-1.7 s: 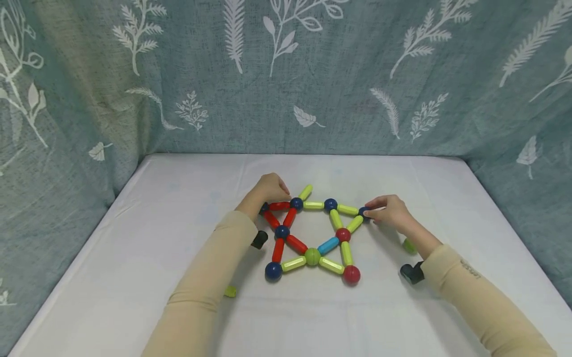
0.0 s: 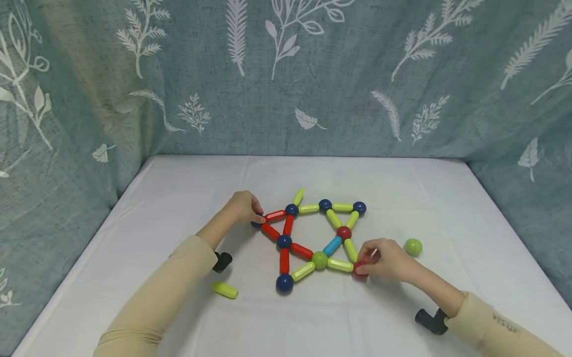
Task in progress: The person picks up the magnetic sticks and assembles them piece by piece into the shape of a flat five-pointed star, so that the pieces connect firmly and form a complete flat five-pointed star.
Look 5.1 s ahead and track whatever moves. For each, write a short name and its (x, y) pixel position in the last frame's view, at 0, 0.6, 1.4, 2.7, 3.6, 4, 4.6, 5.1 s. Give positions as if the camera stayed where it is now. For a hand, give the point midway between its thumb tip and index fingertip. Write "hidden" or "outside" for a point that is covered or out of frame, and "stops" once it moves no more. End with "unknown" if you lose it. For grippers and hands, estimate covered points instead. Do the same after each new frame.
lime green magnetic stick: (299, 197) (282, 207) (274, 224) (273, 224) (273, 224) (273, 224) (273, 224) (274, 214)
lime green magnetic stick: (225, 291) (225, 291) (225, 291) (249, 235) (281, 209) (281, 210) (281, 210) (286, 203)
left hand: (253, 217) (250, 244) (265, 270) (234, 232) (265, 206) (265, 206) (265, 267) (251, 256)
right hand: (344, 265) (354, 243) (352, 214) (353, 213) (352, 213) (353, 214) (352, 214) (352, 231)

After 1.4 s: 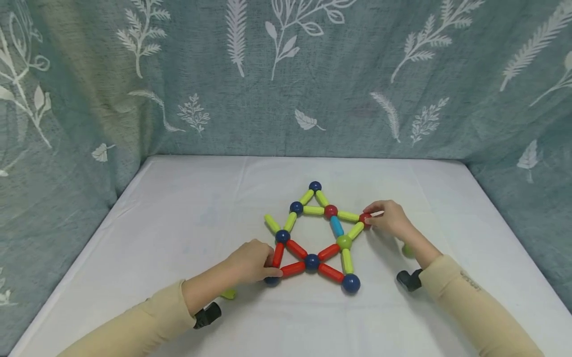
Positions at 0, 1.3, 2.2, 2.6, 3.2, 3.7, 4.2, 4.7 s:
lime green magnetic stick: (273, 224) (272, 224) (272, 224) (272, 224) (272, 224) (273, 214) (292, 202) (311, 204)
lime green magnetic stick: (229, 295) (248, 235) (280, 209) (280, 210) (280, 210) (285, 204) (310, 199) (328, 203)
left hand: (264, 271) (233, 232) (264, 206) (264, 206) (264, 268) (250, 257) (248, 226) (262, 217)
right hand: (351, 215) (352, 214) (351, 214) (352, 215) (351, 215) (351, 232) (349, 264) (348, 285)

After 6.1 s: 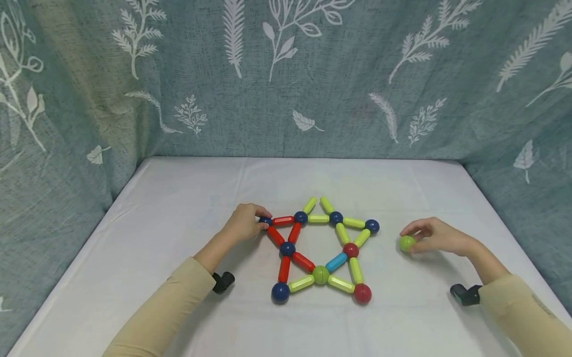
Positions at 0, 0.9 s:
lime green magnetic ball: (407, 243) (328, 188)
right hand: (389, 239) (316, 186)

